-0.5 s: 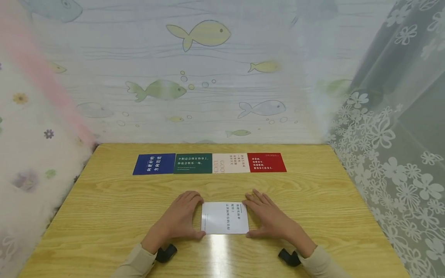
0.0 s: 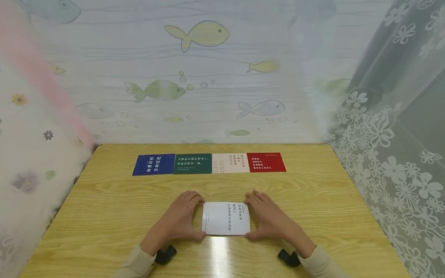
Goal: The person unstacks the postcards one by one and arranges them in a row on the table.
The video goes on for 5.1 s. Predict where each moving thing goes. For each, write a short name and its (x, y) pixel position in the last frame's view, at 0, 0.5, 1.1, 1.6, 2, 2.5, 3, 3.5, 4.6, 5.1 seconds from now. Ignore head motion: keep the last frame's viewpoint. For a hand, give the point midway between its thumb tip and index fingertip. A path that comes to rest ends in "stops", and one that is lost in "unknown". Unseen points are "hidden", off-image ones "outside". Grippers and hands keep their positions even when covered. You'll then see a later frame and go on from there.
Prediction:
white postcard with black text: (226, 219) (226, 216) (233, 212) (241, 209) (249, 206) (258, 202) (270, 196) (283, 188) (296, 178) (299, 172)
left hand: (204, 218) (205, 216) (209, 212) (218, 209) (226, 207) (235, 202) (249, 196) (262, 188) (277, 176) (280, 172)
right hand: (243, 218) (245, 216) (253, 214) (262, 210) (268, 208) (277, 204) (287, 198) (298, 191) (311, 179) (312, 174)

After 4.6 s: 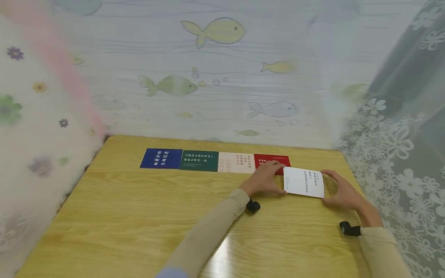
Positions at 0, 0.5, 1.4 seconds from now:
white postcard with black text: (303, 182) (307, 177) (312, 169)
left hand: (284, 179) (287, 175) (293, 168)
right hand: (319, 185) (321, 180) (326, 172)

